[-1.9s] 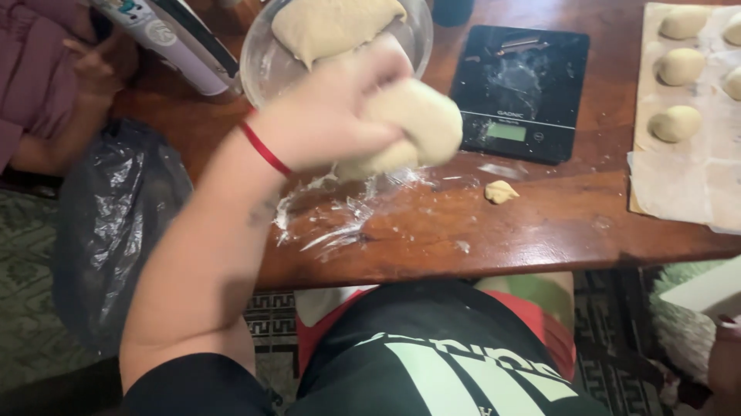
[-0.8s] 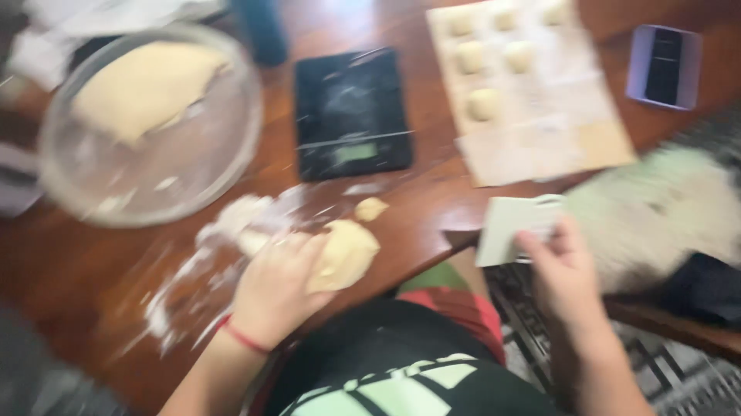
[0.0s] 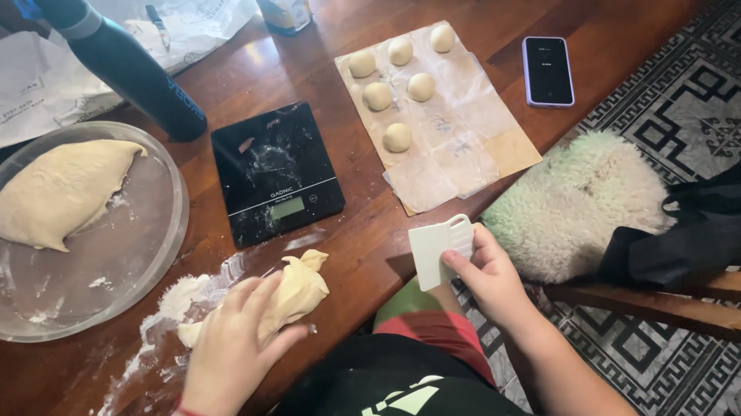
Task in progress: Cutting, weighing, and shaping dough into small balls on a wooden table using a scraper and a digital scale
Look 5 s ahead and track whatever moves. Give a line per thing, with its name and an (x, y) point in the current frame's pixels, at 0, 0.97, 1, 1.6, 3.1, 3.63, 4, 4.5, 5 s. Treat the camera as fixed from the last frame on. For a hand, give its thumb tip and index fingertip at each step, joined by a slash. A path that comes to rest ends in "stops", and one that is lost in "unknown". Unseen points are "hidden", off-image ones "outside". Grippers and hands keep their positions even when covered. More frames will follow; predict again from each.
white plastic dough scraper: (440, 251) (351, 253) (350, 251) (325, 240) (354, 306) (417, 271) (417, 253) (409, 254) (291, 188)
long strip of dough: (281, 298) (253, 323) (252, 323) (245, 340) (275, 313) stops
dough piece rounded into a ball: hidden hidden hidden hidden (169, 316) (259, 151) (250, 158) (247, 158) (268, 157)
left hand: (299, 333)/(273, 280) (212, 380)/(196, 360) (214, 383)/(194, 360) (167, 405)/(163, 381) (163, 320)/(168, 308) (254, 144)/(254, 157) (228, 160)/(226, 164) (230, 207)/(225, 208) (250, 185)/(247, 177)
right hand: (447, 253)/(446, 240) (363, 247)/(331, 200) (356, 244)/(323, 201) (327, 237)/(302, 199) (369, 314)/(356, 263) (428, 279)/(429, 226) (428, 263)/(431, 213) (419, 261)/(420, 211) (306, 196)/(280, 147)

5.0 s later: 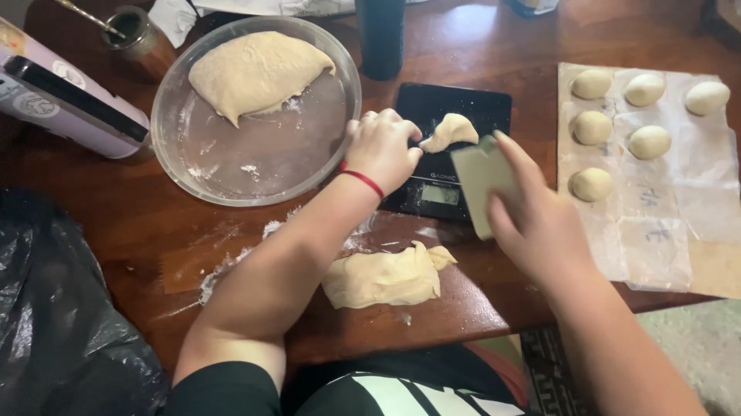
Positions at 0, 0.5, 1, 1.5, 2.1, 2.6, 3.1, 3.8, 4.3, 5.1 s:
white plastic dough scraper: (484, 185) (440, 152) (524, 223) (548, 299) (389, 291) (354, 270) (371, 298) (312, 306) (315, 312) (420, 297)
long strip of dough: (382, 278) (382, 278) (382, 278) (382, 278) (382, 278) (367, 281) (407, 277) (364, 302) stops
left hand: (421, 150)/(419, 140) (424, 143)/(415, 147) (437, 217)/(439, 210) (442, 252)/(447, 248) (360, 258)/(378, 241) (347, 243)/(361, 231) (353, 312)/(350, 271) (277, 294)/(304, 260) (331, 326)/(316, 288) (333, 289)/(336, 298)
right hand: (495, 201)/(499, 139) (453, 158)/(445, 104) (533, 232)/(547, 176) (558, 312)/(584, 261) (403, 309)/(400, 246) (369, 282)/(350, 233) (379, 316)/(367, 256) (347, 301)/(309, 269) (341, 309)/(300, 272) (437, 321)/(432, 261)

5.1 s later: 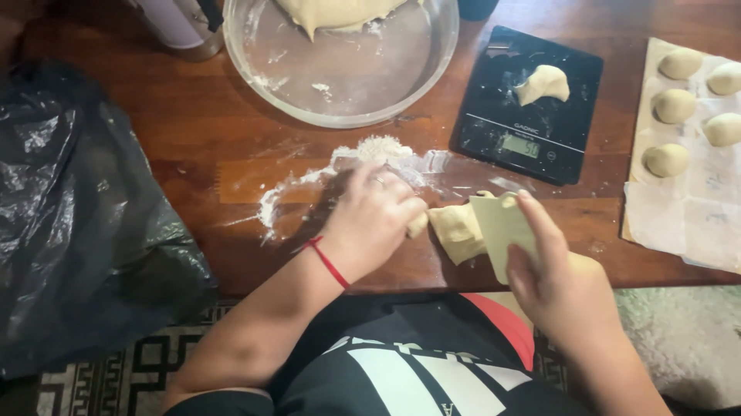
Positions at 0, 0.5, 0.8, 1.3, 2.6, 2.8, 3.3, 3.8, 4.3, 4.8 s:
white plastic dough scraper: (501, 235) (466, 209) (491, 228) (462, 233) (607, 232) (610, 233) (593, 243) (513, 220) (654, 212) (582, 232)
long strip of dough: (463, 231) (454, 225) (462, 237) (490, 226) (490, 226) (490, 226) (488, 238) (474, 237) hidden hidden
cut dough piece: (416, 223) (401, 204) (391, 192) stops
cut dough piece: hidden hidden hidden (424, 238) (454, 232) (439, 205) (433, 195) (427, 185) stops
left hand: (409, 217)/(411, 226) (456, 261)/(440, 191) (436, 247)/(456, 211) (435, 269)/(417, 215) (445, 239)/(450, 218) (444, 225)/(439, 199) (481, 268)/(467, 222) (471, 255)/(461, 226) (462, 228)/(450, 210) (457, 180)/(448, 166)
right hand: (516, 260)/(524, 200) (481, 233)/(473, 181) (494, 254)/(491, 195) (472, 258)/(467, 204) (594, 260)/(635, 206) (592, 260)/(628, 206) (570, 269)/(599, 213) (504, 249)/(503, 201) (613, 235)/(657, 186) (581, 237)/(595, 215)

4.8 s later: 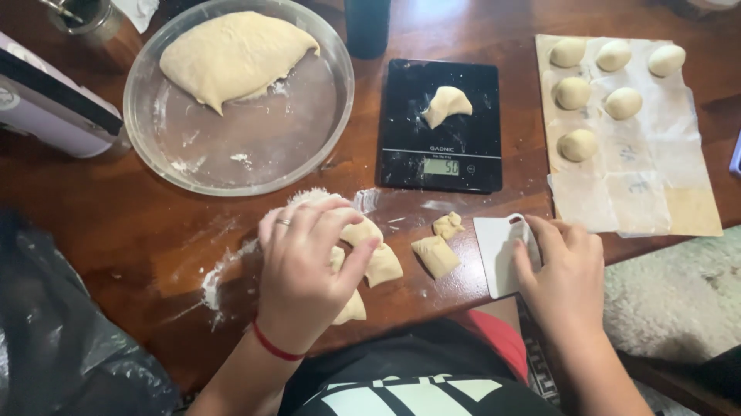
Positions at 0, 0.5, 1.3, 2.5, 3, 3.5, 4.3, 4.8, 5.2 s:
dough piece rounded into a ball: (448, 105) (441, 100) (377, 199) (355, 199) (363, 209) (357, 213) (366, 223) (384, 211) (379, 211)
square dough piece: (435, 257) (435, 257) (435, 257) (440, 104) stops
left hand: (371, 236)/(359, 224) (333, 205)/(323, 191) (363, 223)/(348, 182) (335, 203)/(333, 184) (349, 210)/(336, 181) (362, 231)/(363, 191) (357, 216)/(367, 193) (361, 215)/(365, 211) (358, 231)/(361, 190)
right hand: (520, 243)/(528, 219) (451, 131)/(436, 104) (385, 181)/(380, 163) (448, 105)/(447, 86) (361, 229)/(364, 197) (359, 238)/(355, 220) (356, 251)/(363, 217) (390, 227)/(395, 199) (376, 238)/(384, 217)

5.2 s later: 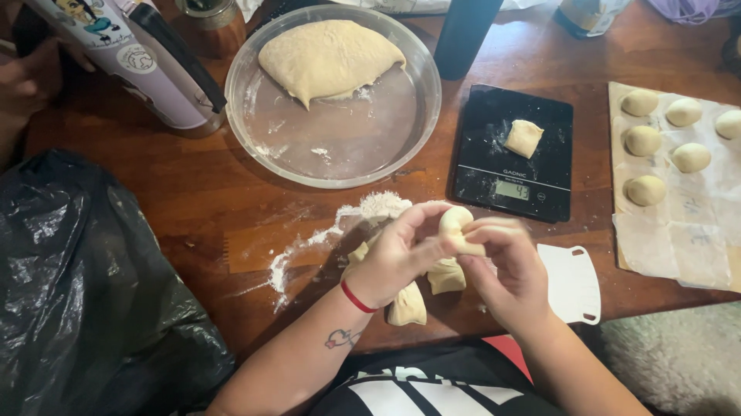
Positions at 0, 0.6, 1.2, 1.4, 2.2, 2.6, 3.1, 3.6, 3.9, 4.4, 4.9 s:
dough piece rounded into a ball: (459, 230) (444, 237) (464, 228) (458, 226) (443, 241) (443, 244) (440, 247) (437, 249) (442, 246) (469, 265) hidden
left hand: (453, 245)/(452, 207) (455, 234)/(468, 219) (452, 236)/(436, 215) (459, 246)/(451, 207) (450, 229)/(458, 224) (455, 234)/(469, 231) (448, 231)/(469, 239) (438, 231)/(464, 225) (451, 262)/(440, 177) (468, 295)/(481, 213) (439, 245)/(443, 193)
right hand: (463, 254)/(475, 236) (453, 257)/(466, 235) (480, 242)/(494, 222) (475, 245)/(484, 230) (450, 262)/(473, 238) (454, 261)/(470, 239) (444, 268)/(457, 245) (445, 267)/(437, 227) (463, 256)/(434, 238) (496, 271)/(473, 251) (472, 330)/(471, 293)

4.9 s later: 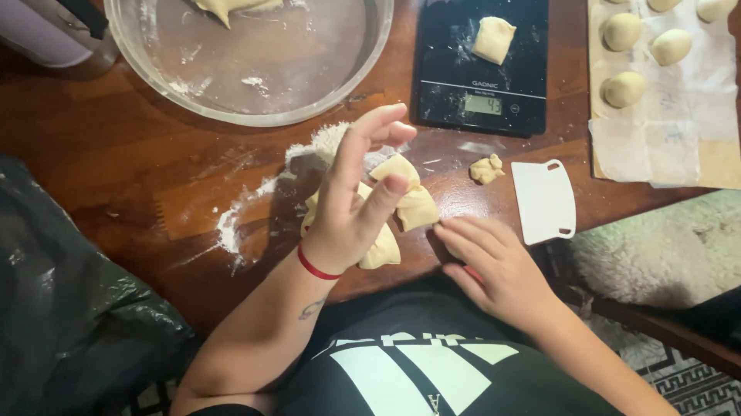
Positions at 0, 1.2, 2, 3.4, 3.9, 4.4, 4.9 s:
dough piece rounded into a ball: hidden (484, 240) (489, 224) (635, 145) (642, 144) stops
small dough scrap: (486, 170) (486, 170) (486, 170) (486, 170) (504, 167) (510, 164) (510, 164)
left hand: (398, 179)/(399, 113) (396, 163)/(412, 132) (400, 152)/(421, 130) (399, 150)/(413, 139) (431, 171)/(434, 146) (428, 174)/(431, 157) (429, 177)/(431, 159)
right hand: (447, 265)/(443, 227) (483, 266)/(485, 226) (465, 239)/(483, 194) (621, 163)/(645, 124) (506, 172)/(505, 146) (518, 53)/(518, 50) (522, 52)/(519, 34)

